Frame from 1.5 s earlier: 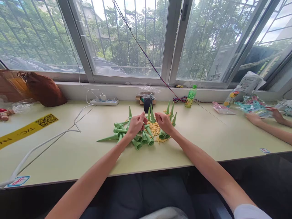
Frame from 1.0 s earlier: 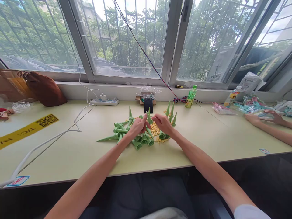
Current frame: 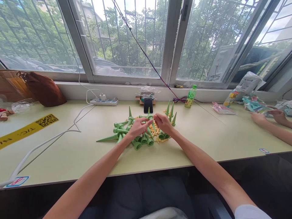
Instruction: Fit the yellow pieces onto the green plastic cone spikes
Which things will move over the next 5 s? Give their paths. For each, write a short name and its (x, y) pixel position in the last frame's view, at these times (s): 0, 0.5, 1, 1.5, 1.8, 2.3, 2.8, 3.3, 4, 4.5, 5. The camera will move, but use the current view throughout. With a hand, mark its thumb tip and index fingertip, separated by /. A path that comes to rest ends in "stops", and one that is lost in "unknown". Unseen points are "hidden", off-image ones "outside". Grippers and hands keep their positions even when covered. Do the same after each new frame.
green plastic cone spike: (151, 121) (151, 120) (151, 120) (151, 122) (150, 122) (150, 118) (148, 118) (147, 117) (148, 118) (149, 118) (151, 120)
left hand: (154, 122)/(151, 125) (154, 123)/(153, 121) (154, 122)/(152, 122) (152, 118)/(153, 119) (151, 117)/(152, 118) (146, 113)/(148, 122) (145, 113)/(151, 128) (145, 112)/(151, 125) (148, 114)/(152, 124) (148, 115)/(153, 124) (152, 119)/(155, 127)
right hand: (154, 116)/(157, 123) (154, 115)/(157, 123) (155, 115)/(158, 122) (153, 116)/(156, 123) (153, 115)/(156, 123) (155, 114)/(156, 121) (152, 118)/(154, 121) (151, 120)/(152, 121) (153, 118)/(151, 119) (153, 117)/(152, 121) (154, 115)/(157, 122)

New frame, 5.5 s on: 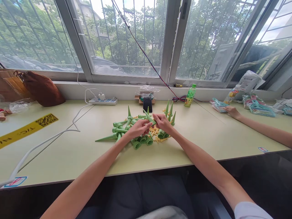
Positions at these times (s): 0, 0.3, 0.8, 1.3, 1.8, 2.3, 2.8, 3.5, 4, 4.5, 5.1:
left hand: (154, 124)/(151, 130) (155, 128)/(153, 129) (153, 122)/(152, 122) (149, 115)/(151, 125) (151, 118)/(150, 124) (152, 121)/(149, 123) (153, 122)/(152, 122) (149, 114)/(151, 126) (151, 118)/(151, 125) (153, 123)/(149, 126) (152, 121)/(153, 120)

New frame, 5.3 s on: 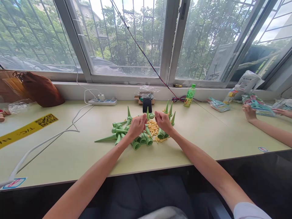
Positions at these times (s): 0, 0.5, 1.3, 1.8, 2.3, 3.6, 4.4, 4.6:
left hand: (147, 116)/(149, 123) (152, 119)/(150, 127) (152, 123)/(152, 121) (148, 115)/(149, 123) (152, 120)/(152, 125) stops
right hand: (155, 112)/(158, 121) (153, 115)/(156, 123) (152, 115)/(157, 125) (154, 113)/(157, 122) (152, 115)/(156, 123) (151, 116)/(156, 123) (149, 120)/(156, 125) (149, 120)/(156, 124)

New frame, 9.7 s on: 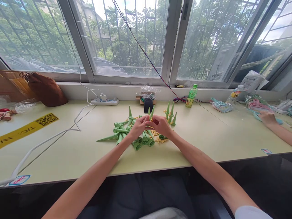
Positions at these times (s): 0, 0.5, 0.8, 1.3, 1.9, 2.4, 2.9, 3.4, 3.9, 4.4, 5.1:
green plastic cone spike: (151, 114) (149, 113) (146, 113) stops
small yellow plastic piece: hidden hidden hidden hidden hidden (151, 122) (152, 116) stops
left hand: (151, 117)/(150, 123) (152, 117)/(151, 121) (150, 116)/(147, 119) stops
right hand: (146, 122)/(156, 124) (148, 121)/(156, 124) (154, 115)/(155, 121) (151, 125)/(149, 124) (151, 127)/(150, 128) (151, 124)/(150, 125) (153, 117)/(152, 119) (152, 117)/(149, 117) stops

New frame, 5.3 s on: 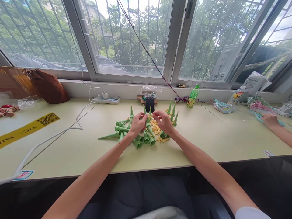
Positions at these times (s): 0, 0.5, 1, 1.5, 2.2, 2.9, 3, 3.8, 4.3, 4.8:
left hand: (149, 114)/(148, 117) (149, 114)/(148, 116) (152, 118)/(150, 116) stops
right hand: (154, 115)/(152, 116) (153, 117)/(150, 116) (153, 117)/(151, 116) (152, 116)/(152, 118) (151, 119)/(151, 118) (153, 116)/(156, 123) (153, 116)/(154, 121) (152, 117)/(152, 119) (153, 116)/(156, 124) (152, 119)/(153, 121)

